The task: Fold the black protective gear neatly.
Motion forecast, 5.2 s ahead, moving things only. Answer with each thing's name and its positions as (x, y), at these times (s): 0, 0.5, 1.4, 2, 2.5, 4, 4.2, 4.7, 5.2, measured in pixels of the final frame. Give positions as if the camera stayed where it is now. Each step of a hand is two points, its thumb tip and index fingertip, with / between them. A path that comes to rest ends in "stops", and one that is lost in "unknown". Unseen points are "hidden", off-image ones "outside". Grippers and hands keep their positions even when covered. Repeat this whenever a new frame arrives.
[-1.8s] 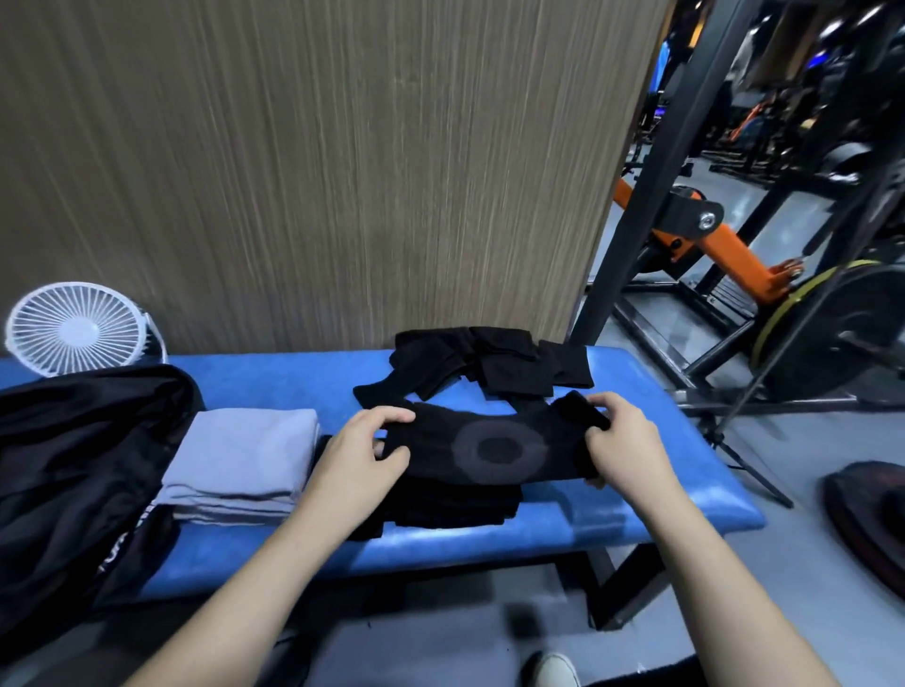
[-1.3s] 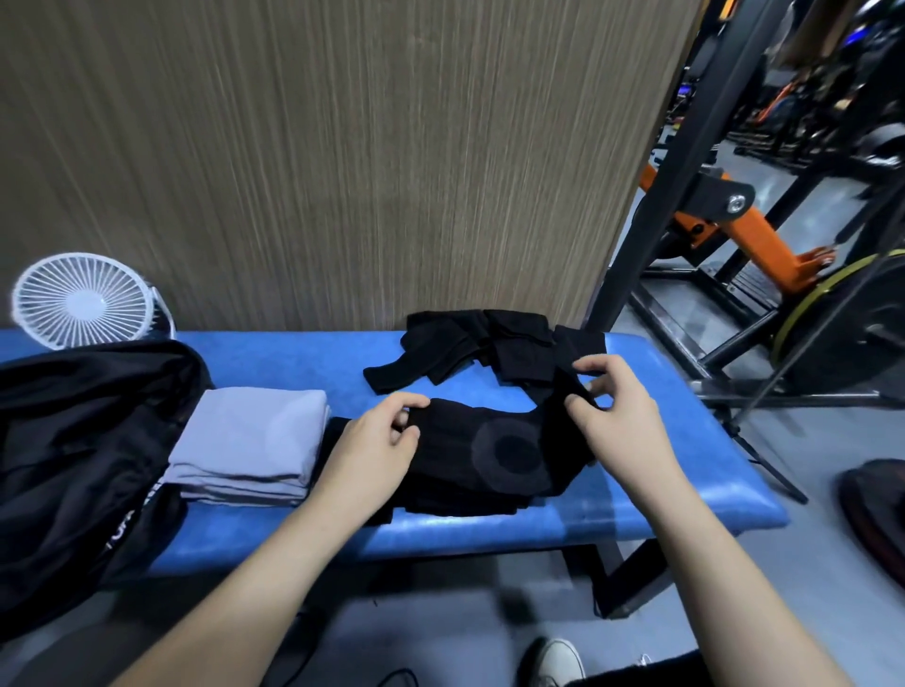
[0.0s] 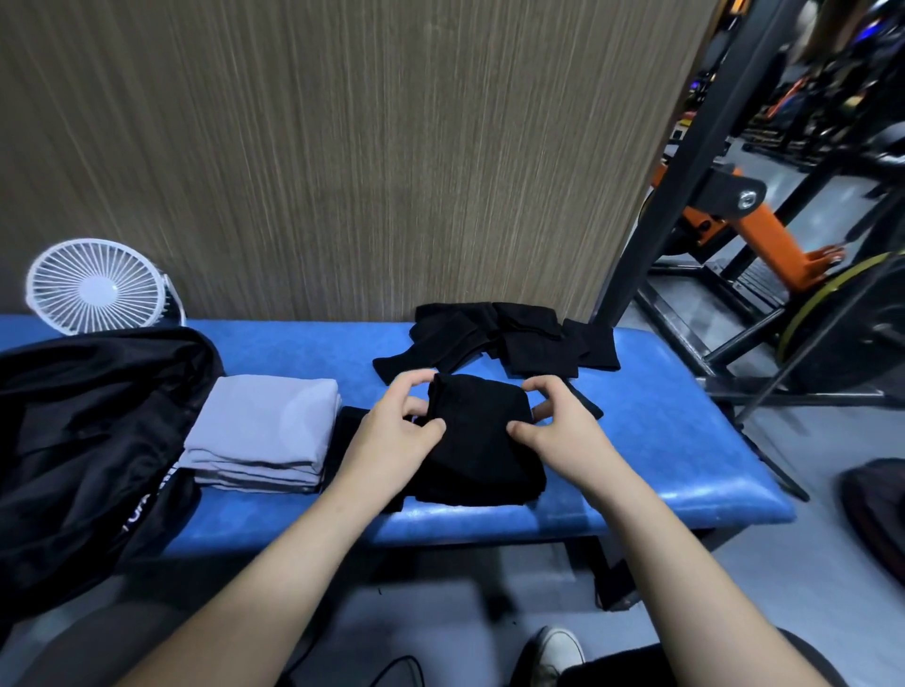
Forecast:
black knee sleeve with gray ring: (478, 429) (479, 442) (492, 458) stops
black wrist wrap with strap: (441, 344) (441, 344) (441, 344) (442, 341) (467, 305) (454, 431) (459, 433) (461, 434) (453, 433)
left hand: (444, 421)/(446, 374) (452, 421)/(465, 390) (421, 361)/(423, 342) (419, 363)/(411, 344) (393, 300)/(403, 295) (403, 422)/(412, 403) (400, 423)/(408, 404) stops
right hand: (510, 422)/(519, 388) (501, 415)/(501, 382) (489, 358)/(495, 371) (457, 349)/(467, 346) (494, 309)/(504, 307) (481, 426)/(484, 410) (502, 425)/(517, 404) (501, 441)/(522, 407) (490, 430)/(509, 395)

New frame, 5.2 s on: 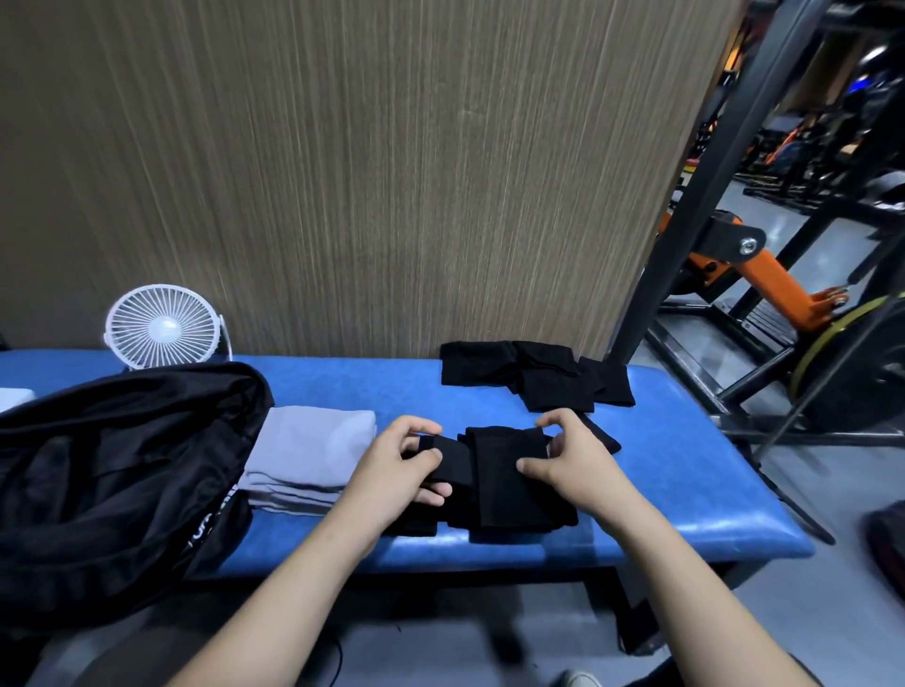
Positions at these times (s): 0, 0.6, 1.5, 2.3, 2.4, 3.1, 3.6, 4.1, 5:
black wrist wrap with strap: (484, 462) (419, 448) (414, 466) stops
black knee sleeve with gray ring: (481, 363) (481, 363) (481, 363) (481, 363) (481, 363) (493, 360) (497, 330) (533, 431) (523, 463)
left hand: (432, 452)/(442, 434) (411, 445)/(407, 420) (413, 450)/(415, 412) (419, 420)/(423, 407) (433, 393)/(439, 384) (460, 354)/(461, 353) (431, 298)/(445, 288) (433, 395)/(407, 390) (487, 456)/(488, 430)
right hand: (517, 459)/(534, 427) (461, 430)/(460, 411) (428, 453)/(429, 425) (469, 417)/(466, 407) (496, 393)/(494, 386) (510, 356)/(517, 360) (563, 336)/(570, 328) (609, 405)/(640, 400) (574, 426)/(578, 404)

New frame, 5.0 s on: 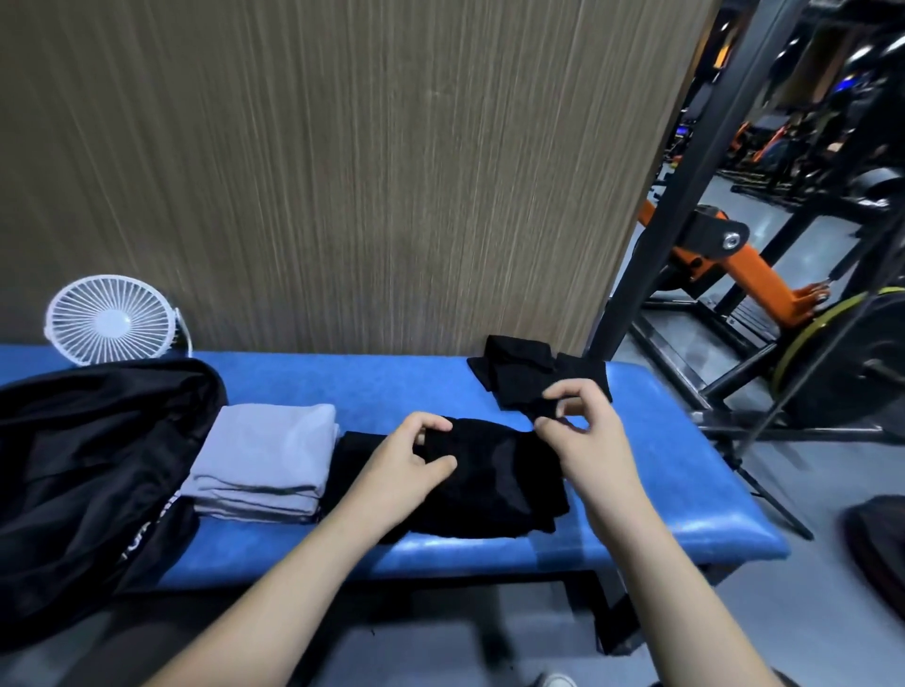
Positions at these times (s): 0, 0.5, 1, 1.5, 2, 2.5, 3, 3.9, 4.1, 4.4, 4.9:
black knee sleeve with gray ring: (488, 465) (441, 471) (484, 445) (492, 471) (472, 469) (478, 483) stops
black knee sleeve with gray ring: (523, 384) (523, 384) (523, 384) (523, 384) (523, 384) (523, 384) (523, 384) (523, 384) (537, 384) (546, 372) (515, 398)
left hand: (451, 457)/(452, 430) (445, 431)/(439, 427) (454, 436)/(462, 409) (466, 452)/(467, 424) (455, 443)/(432, 401) (476, 449)/(477, 409) (473, 468)/(457, 422) (513, 353)/(513, 339) (516, 359)/(514, 341) (504, 318)/(499, 316) (430, 378)/(443, 374)
right hand: (541, 425)/(544, 402) (466, 429)/(452, 416) (514, 428)/(530, 400) (521, 464)/(539, 436) (491, 453)/(511, 418) (497, 441)/(508, 407) (474, 466)/(481, 428) (549, 398)/(551, 411) (551, 394)/(563, 402) (571, 385)/(586, 391) (572, 400)/(600, 399)

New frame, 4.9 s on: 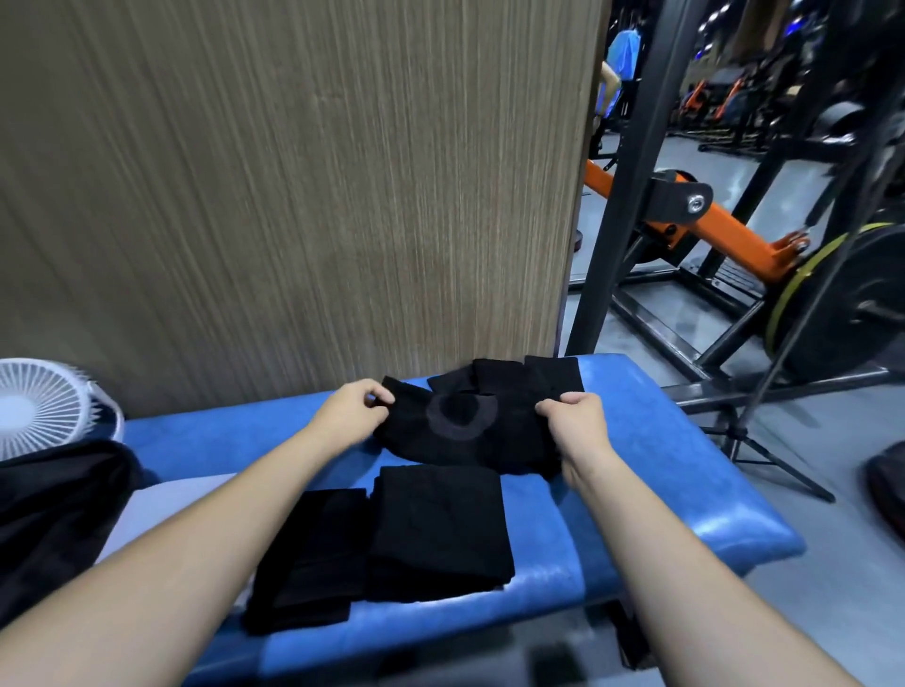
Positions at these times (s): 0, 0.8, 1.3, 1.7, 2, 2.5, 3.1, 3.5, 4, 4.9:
black knee sleeve with gray ring: (467, 425) (441, 429) (400, 443) (418, 429) (420, 429) (417, 376) (454, 493) (442, 522) stops
left hand: (381, 412)/(394, 405) (374, 424)/(383, 411) (374, 397)/(389, 420) (388, 423)/(383, 417) (384, 420)/(382, 430) (375, 369)/(381, 366) (398, 481)/(389, 450) (391, 482)/(395, 450) (414, 506)/(416, 450) (443, 460)/(440, 435)
right hand: (540, 411)/(569, 407) (481, 375)/(493, 347) (373, 399)/(395, 380) (456, 402)/(449, 391) (442, 426)/(452, 398) (450, 368)/(451, 335) (485, 490)/(484, 463) (480, 484)/(483, 459) (420, 537)/(426, 463) (455, 483)/(447, 448)

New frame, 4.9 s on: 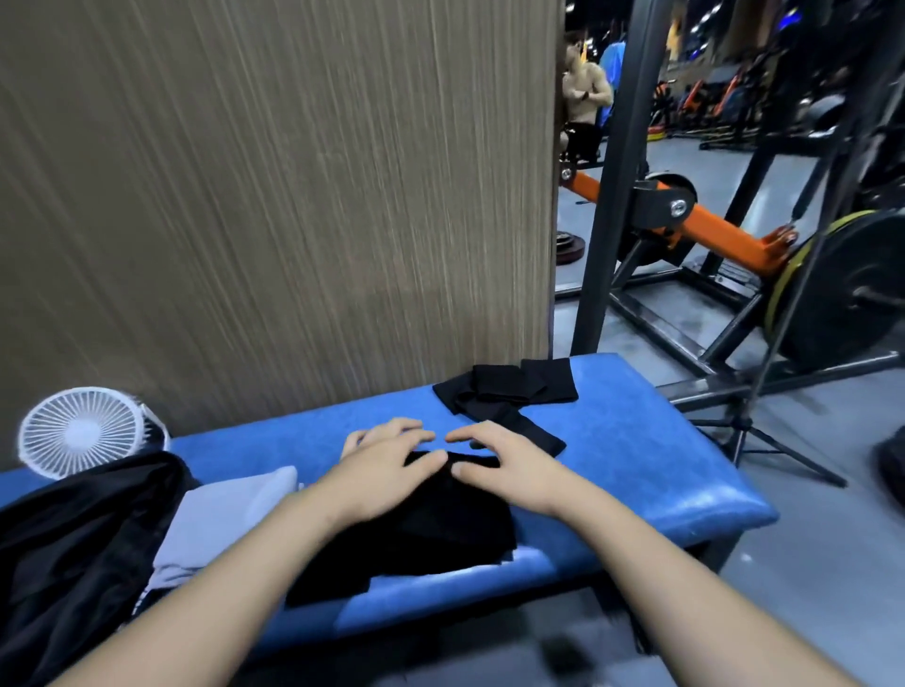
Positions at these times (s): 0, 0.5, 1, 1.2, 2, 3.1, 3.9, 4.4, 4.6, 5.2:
black wrist wrap with strap: (505, 381) (503, 379) (506, 379) (513, 375) (498, 386) (486, 390) (466, 417) (468, 419) (467, 397) (378, 407)
left hand: (441, 451)/(439, 431) (495, 392)/(485, 371) (502, 390)/(493, 372) (500, 391)/(498, 371) (465, 405)/(484, 373) (483, 387)/(493, 383) (456, 410)/(440, 409) (465, 382)/(474, 409) (460, 386)/(466, 394) (355, 389)/(375, 399)
right hand: (452, 470)/(446, 441) (522, 398)/(522, 383) (524, 405)/(528, 378) (530, 401)/(533, 373) (518, 385)/(511, 380) (488, 409)/(489, 381) (515, 417)/(523, 418) (472, 398)/(473, 412) (485, 392)/(465, 390) (396, 398)/(394, 376)

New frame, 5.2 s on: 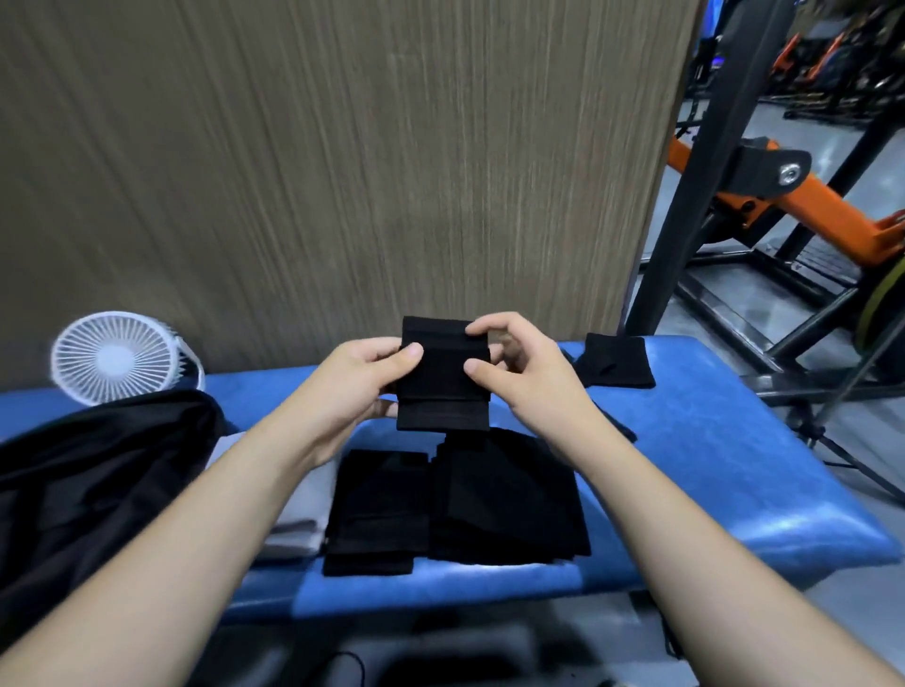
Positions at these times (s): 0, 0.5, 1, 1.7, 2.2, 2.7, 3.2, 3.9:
black wrist wrap with strap: (444, 373) (382, 467) (377, 487) (378, 494) (389, 505) stops
black wrist wrap with strap: (608, 421) (608, 421) (608, 421) (608, 421) (608, 421) (608, 421) (570, 369) (491, 374)
left hand: (420, 349)/(441, 362) (367, 441)/(355, 419) (373, 448)/(364, 408) (387, 469)/(382, 440) (387, 406)/(392, 410) (510, 352)/(504, 345) (525, 370)/(500, 347) (427, 367)/(414, 355)
right hand: (467, 364)/(466, 338) (397, 453)/(396, 431) (387, 475)/(390, 447) (383, 489)/(388, 455) (467, 396)/(470, 397) (567, 404)/(576, 386) (573, 415)/(594, 383) (557, 397)/(570, 394)

